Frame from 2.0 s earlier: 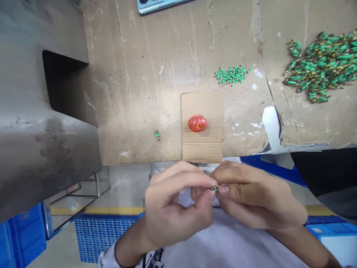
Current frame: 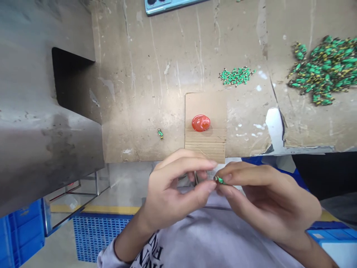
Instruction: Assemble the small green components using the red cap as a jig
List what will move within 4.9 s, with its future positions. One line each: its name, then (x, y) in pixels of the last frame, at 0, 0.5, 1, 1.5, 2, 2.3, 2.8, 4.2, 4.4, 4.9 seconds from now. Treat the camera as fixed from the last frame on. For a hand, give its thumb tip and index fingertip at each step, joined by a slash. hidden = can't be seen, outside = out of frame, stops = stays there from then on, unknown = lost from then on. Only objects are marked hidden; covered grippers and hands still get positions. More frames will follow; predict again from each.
green and gold toy body: (219, 180) (222, 192) (221, 196) (223, 195) (225, 194) (223, 192) hidden hidden hidden hidden
green and gold toy body: (161, 134) (161, 134) (161, 134) (161, 134) (161, 134) (161, 134) (161, 134) hidden hidden (142, 143)
left hand: (224, 189)/(223, 175) (230, 207)/(206, 199) (215, 188)/(212, 203) (225, 196)/(194, 197) (221, 194)/(192, 199) (221, 193)/(201, 200) (221, 190)/(205, 186) (161, 138)/(167, 136) (159, 138)/(165, 138) (136, 139)/(144, 134)
right hand: (216, 184)/(221, 188) (213, 199)/(223, 198) (212, 198)/(220, 202) (213, 200)/(221, 203) (215, 201)/(221, 201) (220, 194)/(223, 199) (222, 182)/(224, 193) (301, 24)/(304, 30) outside (249, 31)/(251, 36)

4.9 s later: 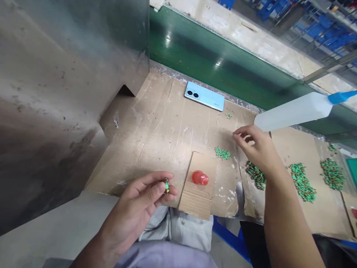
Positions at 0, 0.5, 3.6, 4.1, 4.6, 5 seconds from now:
green and gold toy body: (167, 186) (192, 203) hidden hidden hidden (182, 209)
left hand: (168, 183)/(169, 177) (196, 199)/(194, 194) unknown
right hand: (233, 135)/(232, 136) (228, 157)/(230, 159) (228, 187)/(225, 185) (232, 188)/(230, 187) (232, 186)/(233, 184) (220, 188)/(221, 191)

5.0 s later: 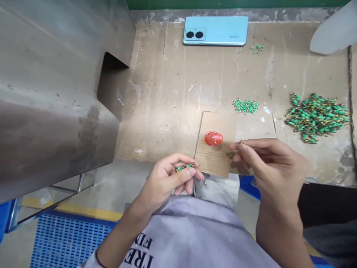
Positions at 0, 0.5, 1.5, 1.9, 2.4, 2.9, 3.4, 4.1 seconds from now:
green and gold toy body: (189, 166) (197, 150) (202, 154) (202, 155) (203, 156) (206, 158) (206, 158) (218, 171)
tiny green limb piece: (240, 142) (235, 141) (226, 141) (224, 142) (225, 142) (235, 146) (235, 147) (222, 172)
bunch of green and gold toy bodies: (180, 168) (182, 163) (187, 151) (187, 152) (188, 154) (193, 157) (194, 157) (200, 164)
left hand: (201, 169)/(197, 168) (204, 149)/(204, 151) (209, 152)/(207, 152) (208, 153)/(207, 148) (210, 157)/(207, 153) (214, 161)/(210, 160) (213, 160)/(210, 158) (231, 188)/(221, 168)
right hand: (237, 145)/(240, 147) (231, 140)/(232, 144) (221, 141)/(225, 146) (220, 142)/(223, 146) (222, 143)/(225, 147) (237, 148)/(237, 150) (237, 148)/(237, 151) (222, 170)/(225, 178)

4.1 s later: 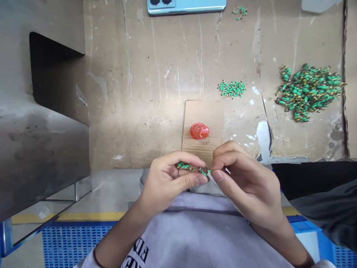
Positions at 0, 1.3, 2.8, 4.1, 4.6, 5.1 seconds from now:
green and gold toy body: (204, 173) (204, 180) (207, 184) hidden hidden (242, 224)
tiny green limb piece: (210, 171) (207, 179) (207, 182) hidden hidden hidden
left hand: (220, 189)/(206, 169) (221, 193)/(208, 183) (224, 197)/(203, 188) unknown
right hand: (209, 169)/(213, 178) (207, 177)/(206, 183) (207, 188)/(211, 192) unknown

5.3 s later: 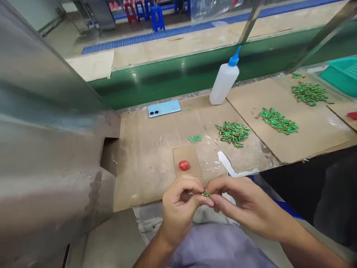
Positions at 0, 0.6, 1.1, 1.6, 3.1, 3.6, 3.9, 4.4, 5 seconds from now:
green and gold toy body: (206, 194) (197, 183) (240, 124) hidden hidden hidden hidden hidden hidden
tiny green limb piece: (207, 194) (197, 182) hidden hidden hidden hidden hidden hidden hidden
bunch of green and gold toy bodies: hidden hidden (160, 177) hidden (173, 182) (174, 184) (174, 185) (174, 186) (176, 188)
green and gold toy body: hidden hidden (167, 175) (160, 177) (185, 182) (187, 182) stops
left hand: (217, 193)/(205, 195) (207, 181)/(195, 186) (167, 171)/(166, 170) (158, 166)/(166, 177) (184, 175)/(188, 182) (187, 179)/(188, 184) (188, 179)/(188, 185) (187, 179)/(190, 184) (187, 183)/(190, 188)
right hand: (209, 195)/(207, 204) (203, 186)/(199, 191) (240, 128)/(240, 129) (199, 137)/(198, 139) (190, 167)/(192, 170) (185, 179)/(182, 176) (187, 178)/(185, 180) (191, 178)/(186, 180) (190, 180)/(185, 182)

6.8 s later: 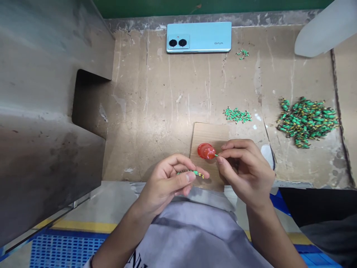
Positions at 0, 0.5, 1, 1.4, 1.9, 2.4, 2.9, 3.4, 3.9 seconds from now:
bunch of green and gold toy bodies: hidden hidden (177, 172) (178, 172) (180, 174) (184, 177) (184, 178) (185, 179) (187, 180)
green and gold toy body: (197, 173) (197, 173) (196, 175) (197, 175) (201, 178) (208, 184) (207, 187) (208, 189) (209, 191)
tiny green limb piece: (216, 156) (216, 155) (215, 156) (215, 156) (223, 165) (210, 182) (209, 184) (209, 187) (210, 188)
left hand: (199, 172)/(191, 173) (200, 170)/(196, 168) (199, 170)/(195, 167) (200, 171)/(196, 166) (206, 176)/(200, 171) (212, 186)/(206, 178) (215, 189)/(209, 184) (217, 196)/(210, 187) (213, 195)/(210, 187)
right hand: (216, 157)/(217, 158) (216, 156)/(216, 157) (214, 156)/(215, 157) (215, 156)/(216, 158) (221, 165)/(222, 170) (210, 181)/(210, 187) (209, 181)/(210, 188) (209, 185)/(212, 192) (209, 186)/(210, 193)

